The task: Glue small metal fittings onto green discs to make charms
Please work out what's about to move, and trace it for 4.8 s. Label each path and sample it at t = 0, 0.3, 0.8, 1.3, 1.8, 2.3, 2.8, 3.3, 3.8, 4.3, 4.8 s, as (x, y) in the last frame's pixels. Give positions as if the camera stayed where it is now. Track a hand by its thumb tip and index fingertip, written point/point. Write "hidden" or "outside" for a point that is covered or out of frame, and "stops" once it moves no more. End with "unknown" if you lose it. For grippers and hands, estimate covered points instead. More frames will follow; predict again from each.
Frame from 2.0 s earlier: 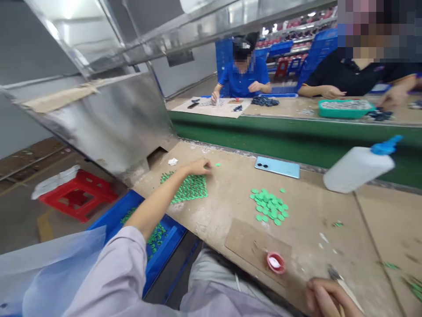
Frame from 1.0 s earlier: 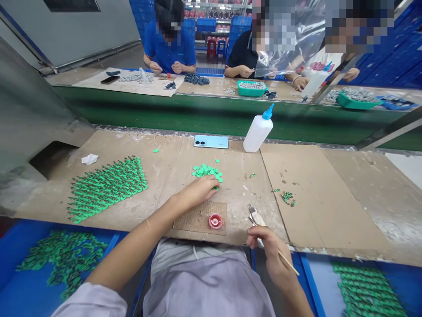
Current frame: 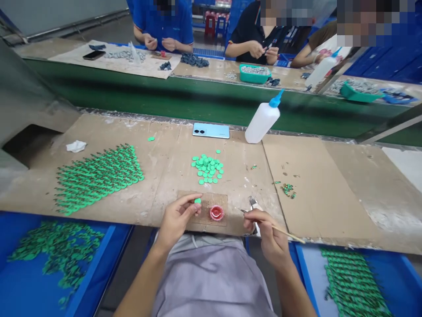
thin wooden glue applicator stick: (276, 228) (248, 217) (236, 209) (236, 209) (234, 215) (237, 215) (232, 212) (249, 211) (241, 229) (238, 229) (232, 251)
green disc: (198, 201) (198, 217) (203, 221) (203, 222) (204, 219) (204, 218) (204, 219) (204, 225) (209, 227) stops
left hand: (202, 204)/(202, 197) (201, 222)/(202, 212) (205, 225)/(209, 217) (206, 225)/(209, 217) (207, 224)/(211, 215) (207, 223)/(211, 216) (206, 223)/(211, 216) (207, 228)/(209, 221) (212, 232)/(213, 222) (211, 231)/(215, 222) (208, 232)/(214, 226)
right hand: (263, 221)/(244, 219) (231, 215)/(227, 221) (220, 206)/(218, 215) (221, 207)/(218, 214) (219, 215)/(215, 216) (221, 217)/(214, 220) (214, 215)/(221, 221) (234, 212)/(228, 214) (223, 228)/(217, 232) (221, 227)/(215, 231) (209, 239)/(210, 246)

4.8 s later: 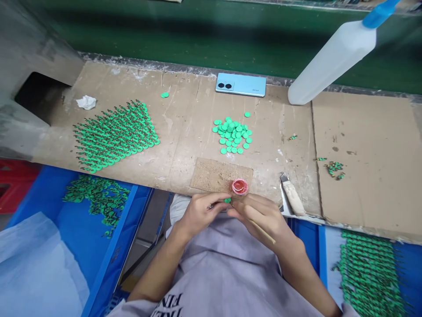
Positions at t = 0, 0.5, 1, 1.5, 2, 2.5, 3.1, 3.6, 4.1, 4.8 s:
thin wooden glue applicator stick: (256, 226) (287, 212) (270, 181) (263, 181) (261, 180) (269, 185) (266, 201) (254, 229) (382, 206) (352, 184)
right hand: (230, 211)/(231, 218) (255, 207)/(250, 206) (252, 180)/(248, 189) (246, 180)/(246, 193) (245, 180)/(245, 193) (252, 183)/(247, 191) (247, 201)/(241, 207) (229, 216)/(237, 225) (354, 183)/(338, 182) (333, 176)/(333, 178)

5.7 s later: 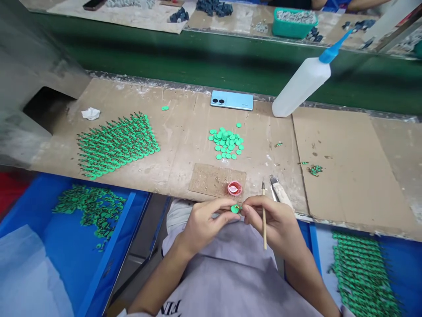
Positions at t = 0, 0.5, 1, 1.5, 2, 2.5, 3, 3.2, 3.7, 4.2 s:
green disc: (235, 210) (237, 218) (240, 225) (242, 229) (243, 231) (243, 230) (241, 231) (240, 232) (242, 229) (241, 226)
small dark green and bronze fitting: (239, 206) (242, 214) (243, 220) (244, 224) (245, 224) (245, 224) (244, 224) (243, 226) (244, 222) (242, 219)
left hand: (241, 216)/(240, 206) (243, 226)/(237, 218) (248, 230)/(240, 226) (247, 229)/(242, 230) (244, 232)/(244, 233) (241, 226)/(235, 236) (237, 226)/(222, 237) (237, 229)/(218, 240) (249, 235)/(229, 230) (246, 231)/(222, 229)
right hand: (243, 207)/(242, 212) (243, 209)/(243, 219) (243, 216)/(249, 225) (241, 220)/(249, 227) (241, 220)/(246, 225) (240, 218)/(249, 221) (243, 217)/(247, 219) (242, 217)/(246, 216) (241, 214)/(249, 216) (233, 211)/(245, 211)

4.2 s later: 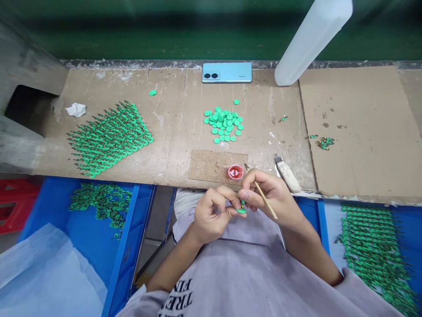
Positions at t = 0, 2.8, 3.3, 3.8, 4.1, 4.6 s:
thin wooden glue applicator stick: (262, 194) hidden hidden (295, 189) (295, 190) (321, 190)
green disc: (241, 210) hidden hidden hidden (131, 101) (131, 101)
small dark green and bronze fitting: (243, 204) hidden hidden hidden (128, 97) (128, 97)
left hand: (248, 215)/(222, 215) (143, 109)/(141, 104) (146, 101)/(143, 95) (163, 93)/(160, 89) (199, 108)/(202, 102) (237, 132)/(240, 130)

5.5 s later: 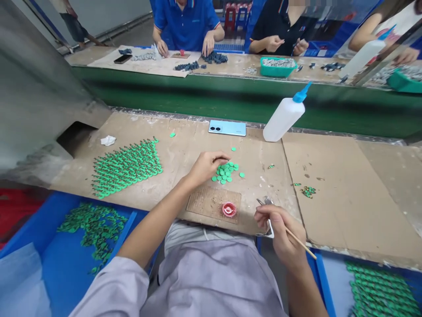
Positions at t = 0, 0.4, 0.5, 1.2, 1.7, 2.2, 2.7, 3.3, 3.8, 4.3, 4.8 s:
thin wooden glue applicator stick: (288, 231) (271, 220) (271, 212) (250, 202) (247, 202) (246, 204) (248, 203) (248, 207) (251, 219) (268, 211) (252, 209)
green disc: hidden hidden hidden (214, 170) (210, 215) (213, 215) (214, 217) (216, 216) (217, 220) (207, 214) (205, 216)
left hand: (224, 161)/(232, 161) (220, 166)/(229, 165) (220, 167)/(228, 165) (214, 174)/(222, 171) (215, 218)/(217, 213) (216, 219)/(216, 211) (218, 221)/(218, 213) (221, 221)/(222, 213) (222, 224)/(222, 217) (213, 215)/(214, 215) (213, 216)/(210, 217)
right hand: (271, 213)/(255, 211) (250, 209)/(248, 207) (247, 208)/(243, 207) (235, 202)/(234, 212) (232, 203)/(231, 215) (232, 203)/(230, 214) (235, 203)/(233, 213) (235, 205)/(229, 210) (233, 218)/(226, 222) (246, 209)/(240, 213) (236, 208)/(230, 209)

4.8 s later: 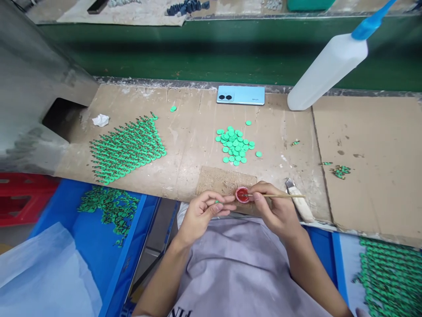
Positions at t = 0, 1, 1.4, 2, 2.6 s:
thin wooden glue applicator stick: (274, 195) (276, 219) (268, 236) (280, 220) (269, 192)
green disc: (217, 203) (232, 213) (231, 215) (234, 210) (231, 208)
left hand: (227, 203)/(223, 202) (239, 219)/(238, 211) (228, 215)/(237, 212) (239, 214)/(239, 207) (239, 212)/(237, 206)
right hand: (253, 193)/(247, 195) (248, 214)/(243, 221) (238, 224)/(240, 229) (252, 215)/(248, 220) (248, 188)/(245, 201)

